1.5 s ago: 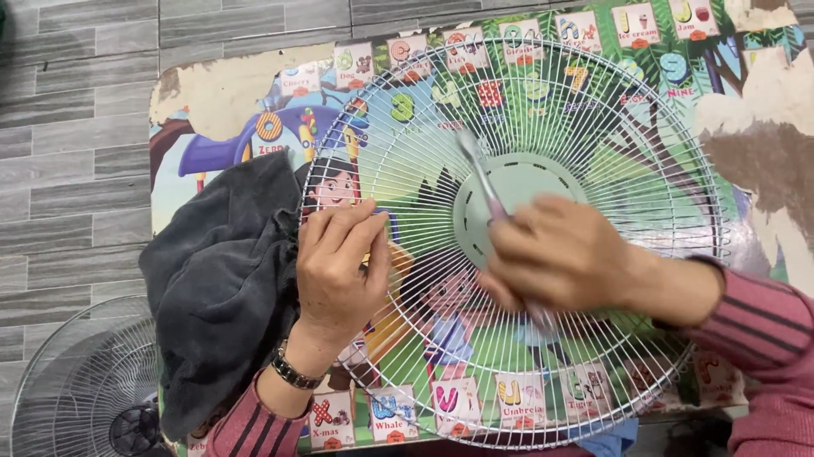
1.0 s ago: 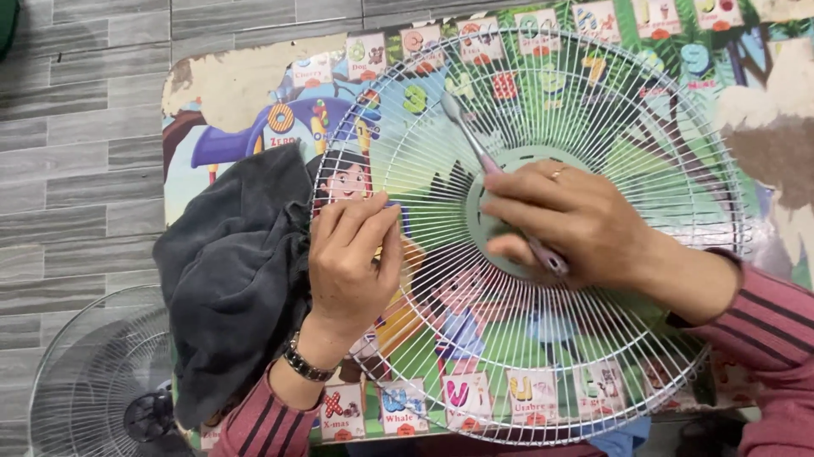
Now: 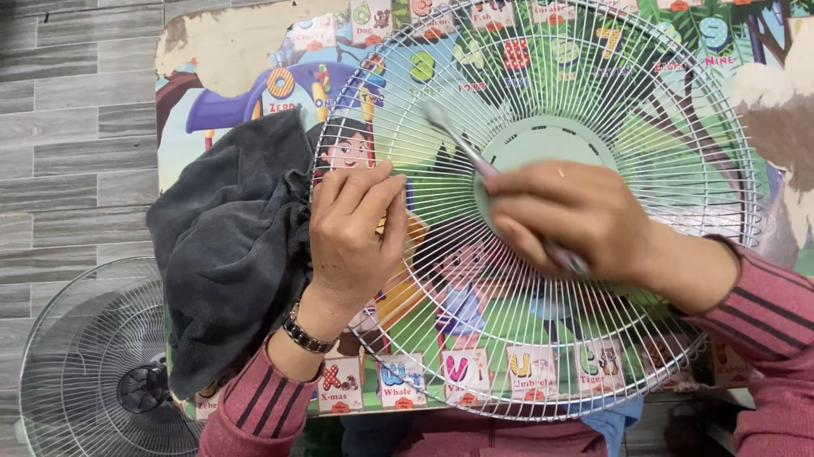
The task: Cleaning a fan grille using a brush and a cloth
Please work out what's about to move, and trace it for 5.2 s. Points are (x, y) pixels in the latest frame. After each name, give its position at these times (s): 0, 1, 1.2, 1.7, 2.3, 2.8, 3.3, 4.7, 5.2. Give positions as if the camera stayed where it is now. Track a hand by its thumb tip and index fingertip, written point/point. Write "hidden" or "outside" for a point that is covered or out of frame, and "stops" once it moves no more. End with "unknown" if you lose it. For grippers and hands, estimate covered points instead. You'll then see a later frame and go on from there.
pink and grey toothbrush: (504, 187) (489, 184) (562, 216) (507, 215) (570, 251) (530, 241) (487, 237) outside (802, 160)
white wire fan grille with green SENKO hub: (544, 190) (541, 189) (540, 187) (541, 189) (535, 187) (544, 186) (541, 188) (539, 174) (528, 160)
left hand: (399, 196)/(404, 181) (398, 195)/(402, 180) (400, 194)/(403, 180) (402, 194)/(405, 181) (397, 193)/(401, 181) (375, 201)/(389, 163) (370, 202)/(385, 161) unknown
right hand: (503, 225)/(498, 214) (503, 246)/(491, 216) (569, 240)/(549, 237) (523, 252)/(511, 237) (571, 291)/(565, 279) (533, 291)/(524, 269) (505, 288)/(495, 264) (806, 180)/(766, 164) (800, 170)/(755, 161)

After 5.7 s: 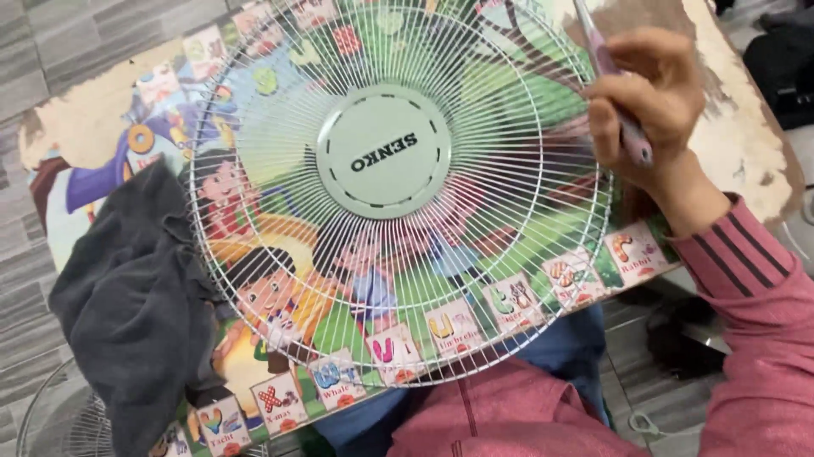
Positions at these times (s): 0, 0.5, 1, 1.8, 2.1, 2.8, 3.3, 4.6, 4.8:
pink and grey toothbrush: (609, 76) (453, 105) (425, 118) (409, 125) (423, 205) (435, 183) (446, 181) (495, 167) (478, 221)
right hand: (590, 94)/(582, 88) (446, 171)/(438, 123) (421, 173)/(418, 142) (394, 170)/(402, 141) (401, 226)/(408, 195) (416, 207)/(421, 176) (424, 216)/(437, 192) (462, 202)/(495, 210) (454, 257)/(477, 254)

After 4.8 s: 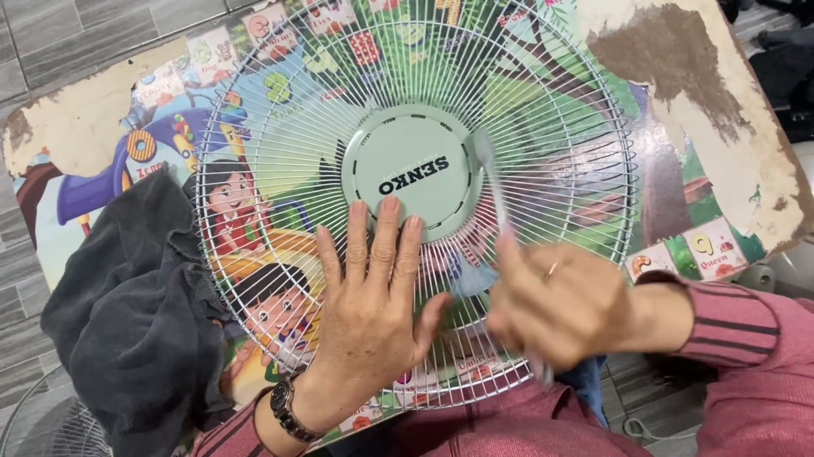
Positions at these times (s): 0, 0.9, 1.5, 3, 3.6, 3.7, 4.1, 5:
pink and grey toothbrush: (511, 251) (518, 289) (500, 285) (642, 53) (577, 23) (566, 18) (503, 111) (460, 174)
left hand: (449, 294)/(413, 218) (447, 288)/(414, 214) (445, 288)/(414, 215) (278, 309)/(222, 280) (358, 439)/(291, 375) (347, 453)/(265, 397) (474, 328)/(428, 236) (470, 319)/(432, 231)
right hand: (486, 290)/(507, 285) (491, 317)/(512, 302) (472, 340)/(491, 324) (667, 53)/(626, 62) unknown

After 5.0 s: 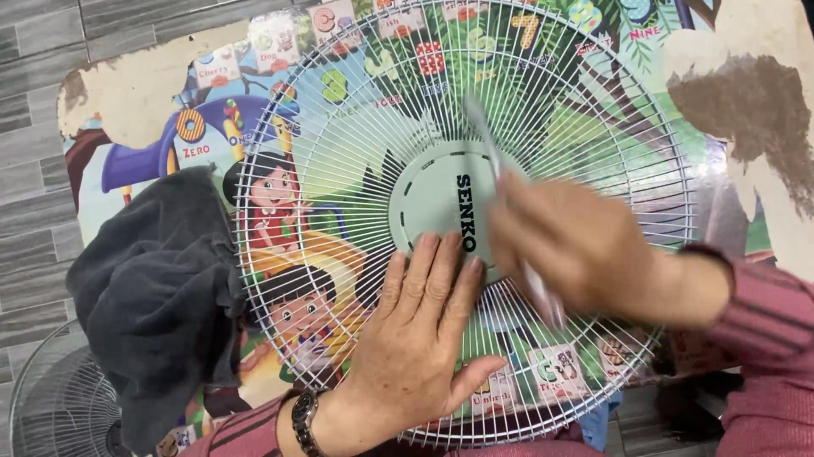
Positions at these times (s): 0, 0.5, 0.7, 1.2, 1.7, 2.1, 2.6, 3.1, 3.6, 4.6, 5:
pink and grey toothbrush: (511, 206) (491, 131) (516, 244) (499, 240) (509, 247) (441, 162) (486, 216) (488, 217) (488, 218) (481, 213) (483, 209)
white wire fan grille with green SENKO hub: (458, 211) (457, 211) (461, 211) (461, 212) (462, 212) (457, 227) stops
right hand: (491, 214)/(492, 198) (472, 171)/(475, 142) (488, 250)/(486, 230) (464, 260)/(472, 228) (480, 259)/(482, 234) (435, 188)/(420, 164) (468, 224)/(469, 214) (470, 224)/(470, 217) (466, 224)/(472, 218) (460, 222)/(464, 216) (463, 223)/(465, 211)

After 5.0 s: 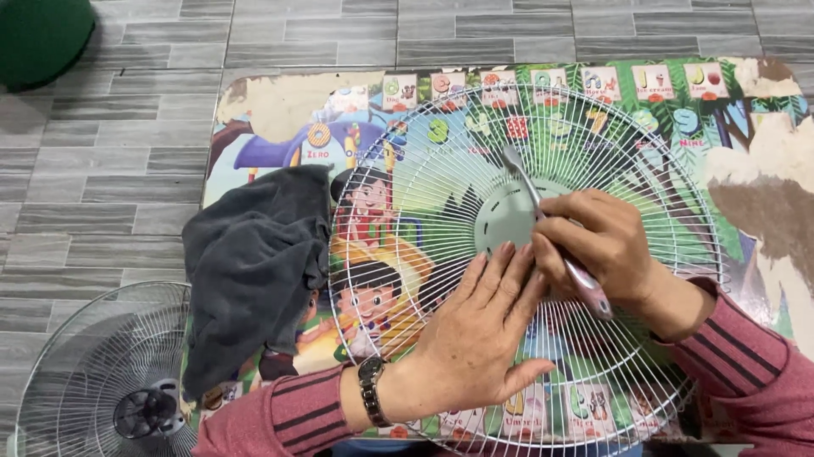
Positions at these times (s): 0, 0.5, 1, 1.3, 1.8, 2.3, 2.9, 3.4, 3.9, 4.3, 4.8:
pink and grey toothbrush: (555, 231) (580, 282) (576, 252) (601, 275) (586, 235) (604, 226) (604, 231) (603, 235) (601, 235) (602, 269) (617, 261)
right hand: (535, 239)/(538, 230) (553, 295)/(557, 290) (547, 258)/(557, 256) (577, 258)/(582, 268) (561, 225)/(570, 231) (572, 208)/(586, 228) (572, 204)/(593, 237) (570, 206)/(595, 241) (568, 208)/(594, 240) (560, 269)/(583, 268) (584, 267)/(589, 256)

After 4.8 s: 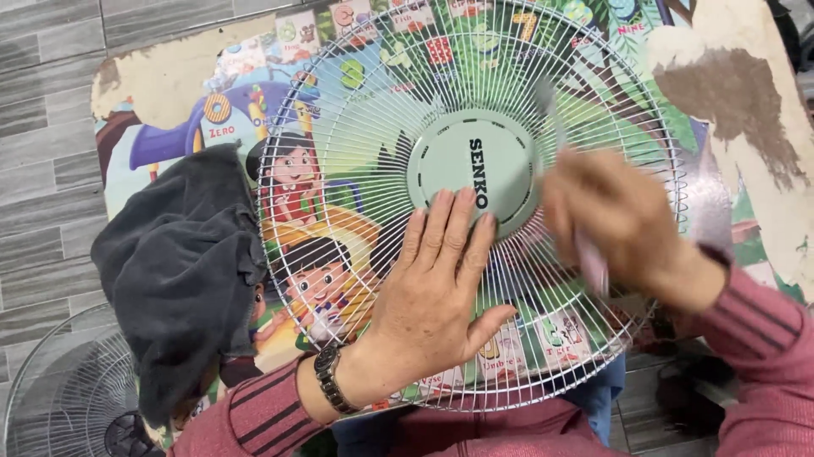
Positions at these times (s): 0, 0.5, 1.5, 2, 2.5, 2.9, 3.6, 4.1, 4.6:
pink and grey toothbrush: (570, 185) (535, 214) (532, 189) (537, 141) (502, 174) (509, 189) (454, 117) (447, 117) (463, 139)
right hand: (536, 199)/(541, 185) (516, 225)/(513, 193) (507, 214)/(506, 191) (508, 152)/(509, 145) (476, 183)/(480, 174) (477, 187)/(486, 178) (444, 142)/(436, 133) (437, 137)/(421, 130) (448, 149)/(436, 148)

